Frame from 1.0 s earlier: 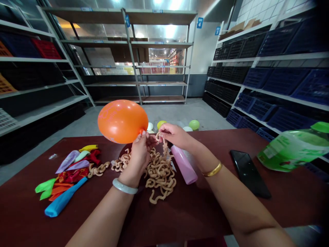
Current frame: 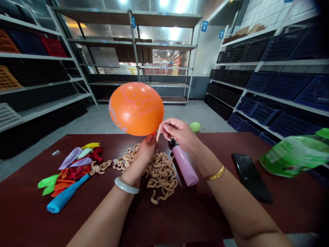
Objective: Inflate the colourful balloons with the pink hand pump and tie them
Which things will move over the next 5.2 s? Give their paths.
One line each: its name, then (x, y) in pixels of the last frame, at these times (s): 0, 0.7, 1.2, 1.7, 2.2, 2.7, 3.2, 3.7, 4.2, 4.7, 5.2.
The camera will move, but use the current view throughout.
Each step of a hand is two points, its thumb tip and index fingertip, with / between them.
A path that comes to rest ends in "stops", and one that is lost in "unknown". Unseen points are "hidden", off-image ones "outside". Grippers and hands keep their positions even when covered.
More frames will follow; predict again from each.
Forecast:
orange balloon with pink print: (136, 108) (148, 109) (192, 108) (157, 116) (157, 105) (139, 106) (152, 110) (141, 103) (151, 101) (148, 101) (135, 97)
tan curved balloon clip: (158, 134) (146, 135) (153, 140) (149, 134) (152, 142) (155, 142) (156, 144) (157, 139) (149, 138) (153, 140) (154, 139)
left hand: (160, 135)/(158, 140) (157, 133)/(152, 139) (163, 138)/(157, 145) (155, 130)/(152, 137) (155, 134)/(156, 136) (155, 137)/(156, 140) (155, 139)/(155, 142) (157, 135)/(159, 140) (153, 134)/(156, 134) (155, 137)/(158, 139) (157, 135)/(159, 137)
right hand: (163, 126)/(162, 128) (160, 141)/(163, 147) (158, 139)/(155, 143) (157, 132)/(158, 136) (153, 137)/(151, 142) (156, 137)/(155, 137) (155, 138)/(155, 138) (162, 134)/(160, 134) (154, 134)/(151, 137) (154, 134)/(155, 135) (156, 132)/(158, 133)

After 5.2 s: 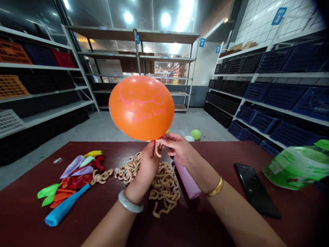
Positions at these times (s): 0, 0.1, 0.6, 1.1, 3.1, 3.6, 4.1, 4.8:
orange balloon with pink print: (141, 108) (143, 107) (148, 109) (150, 115) hidden hidden hidden (155, 137)
yellow balloon: (94, 153) (94, 153) (94, 153) (94, 153) (94, 153) (94, 153) (124, 132) (169, 148)
left hand: (160, 144)/(162, 146) (159, 144)/(162, 148) (159, 144)/(162, 149) (171, 145)/(168, 155) (132, 136)/(138, 135) unknown
right hand: (160, 141)/(162, 142) (161, 142)/(164, 141) (162, 139)/(164, 141) (174, 132)/(174, 133) (138, 134)/(131, 131) unknown

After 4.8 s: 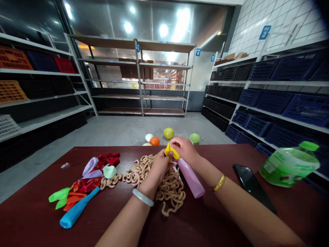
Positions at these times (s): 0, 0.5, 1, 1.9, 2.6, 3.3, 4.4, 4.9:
yellow balloon: (172, 151) (171, 150) (145, 144) (147, 142) (144, 142) (127, 145) (123, 146) (125, 144)
pink hand pump: (190, 176) (190, 176) (193, 170) (182, 163) (182, 161) (170, 160) (181, 161) (186, 159)
left hand: (176, 150)/(174, 150) (170, 148)/(170, 152) (146, 142)/(147, 141) (154, 141)/(156, 140) (156, 139)/(159, 142) (144, 138)/(144, 141) (138, 137)/(138, 142) (148, 139)/(149, 142)
right hand: (173, 144)/(170, 146) (183, 141)/(183, 139) (182, 163)/(187, 163) (175, 167)/(174, 159) (173, 167)/(173, 157) (167, 174)/(168, 161) (176, 167)/(181, 160) (182, 166)/(185, 159)

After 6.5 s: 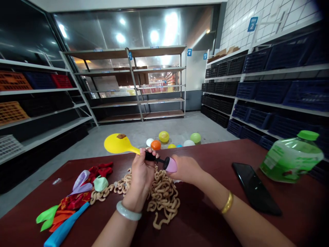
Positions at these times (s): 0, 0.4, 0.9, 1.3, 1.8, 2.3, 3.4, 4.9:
yellow balloon: (117, 143) (108, 148) (125, 148) (137, 160) (105, 141) (126, 146) (126, 145) (119, 139)
pink hand pump: (172, 165) (180, 164) (173, 166) (173, 166) (175, 164) (179, 163) (173, 167) (178, 166)
left hand: (145, 148)/(146, 151) (136, 146)/(137, 149) (153, 152)/(154, 156) (152, 149)/(155, 151) (131, 145)/(131, 150) (152, 149)/(154, 152) (154, 150)/(154, 156) (134, 146)/(146, 145)
right hand: (167, 173)/(172, 164) (179, 173)/(181, 164) (168, 175)/(173, 165) (168, 172)/(172, 164) (173, 171)/(176, 162) (177, 170)/(180, 162) (170, 177)/(174, 167) (172, 176)/(170, 168)

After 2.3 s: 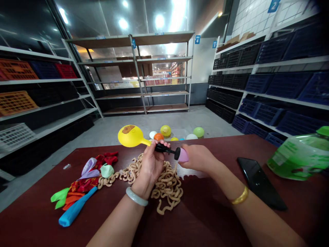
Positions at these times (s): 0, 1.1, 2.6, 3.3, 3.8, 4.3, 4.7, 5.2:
yellow balloon: (131, 136) (130, 134) (123, 128) (107, 138) (123, 135) (101, 140) (121, 139) (106, 138)
left hand: (157, 140)/(158, 142) (159, 140)/(158, 146) (138, 135)/(151, 136) (135, 135)/(135, 139) (151, 139)/(152, 144) (133, 135)/(131, 139) (149, 139)/(149, 143) (136, 135)/(136, 140)
right hand: (181, 161)/(184, 154) (174, 167)/(177, 159) (176, 166)/(174, 159) (182, 171)/(181, 164) (174, 171)/(171, 163) (181, 169)/(181, 161) (178, 165)/(181, 157) (178, 158)/(182, 152)

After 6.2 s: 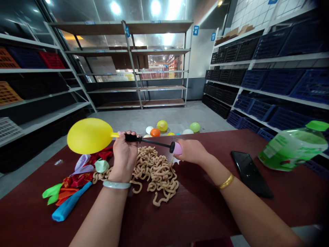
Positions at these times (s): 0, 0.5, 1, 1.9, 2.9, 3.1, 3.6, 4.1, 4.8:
yellow balloon: (90, 136) (126, 126) (88, 129) (92, 128) (90, 136) (110, 138) (97, 133) (115, 131) (98, 142)
left hand: (126, 129)/(126, 134) (156, 135)/(157, 138) (127, 128)/(125, 133) (127, 130)/(125, 133) (129, 130)/(129, 135) (146, 135)/(147, 139) (133, 130)/(132, 135) (149, 135)/(150, 139) (133, 132)/(133, 136)

